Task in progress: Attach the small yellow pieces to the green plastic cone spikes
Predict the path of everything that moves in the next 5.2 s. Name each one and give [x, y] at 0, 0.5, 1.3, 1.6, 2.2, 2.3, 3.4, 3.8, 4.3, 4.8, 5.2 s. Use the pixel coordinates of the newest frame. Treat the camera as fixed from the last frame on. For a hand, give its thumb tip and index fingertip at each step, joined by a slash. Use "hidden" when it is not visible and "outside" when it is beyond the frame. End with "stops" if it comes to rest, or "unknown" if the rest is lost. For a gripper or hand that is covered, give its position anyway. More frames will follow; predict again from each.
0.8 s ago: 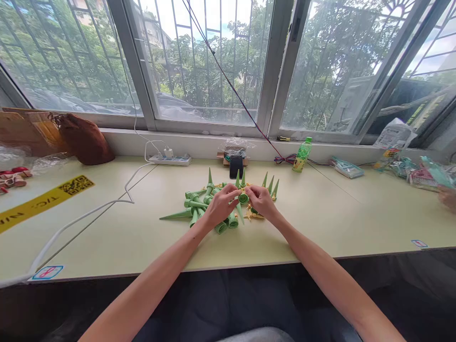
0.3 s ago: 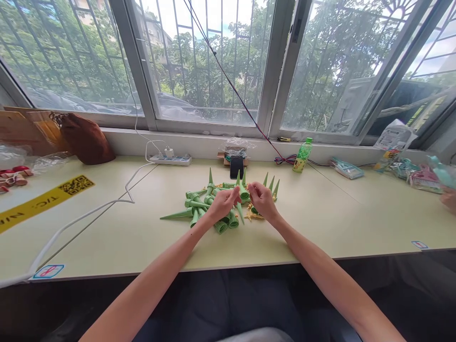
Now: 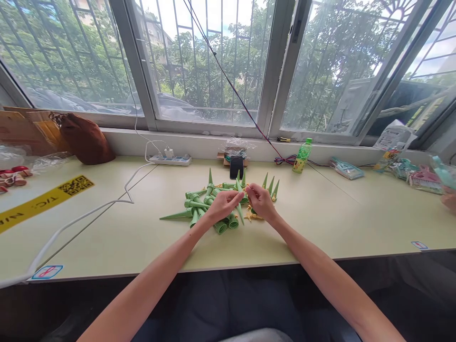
left hand: [245, 194]/[235, 206] [248, 203]/[244, 203] [246, 200]/[247, 191] [239, 187]/[240, 192] [244, 193]/[236, 205] [246, 195]/[239, 204] [244, 199]/[244, 192] [243, 199]/[245, 192] [239, 198]/[245, 193] [237, 197]/[245, 193] [238, 187]/[238, 202]

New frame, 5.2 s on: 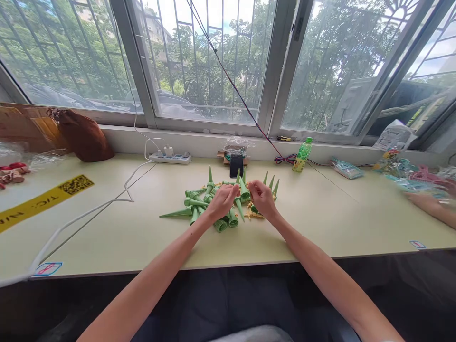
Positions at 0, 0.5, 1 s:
left hand: [238, 186]/[238, 201] [248, 199]/[241, 200] [245, 199]/[243, 194]

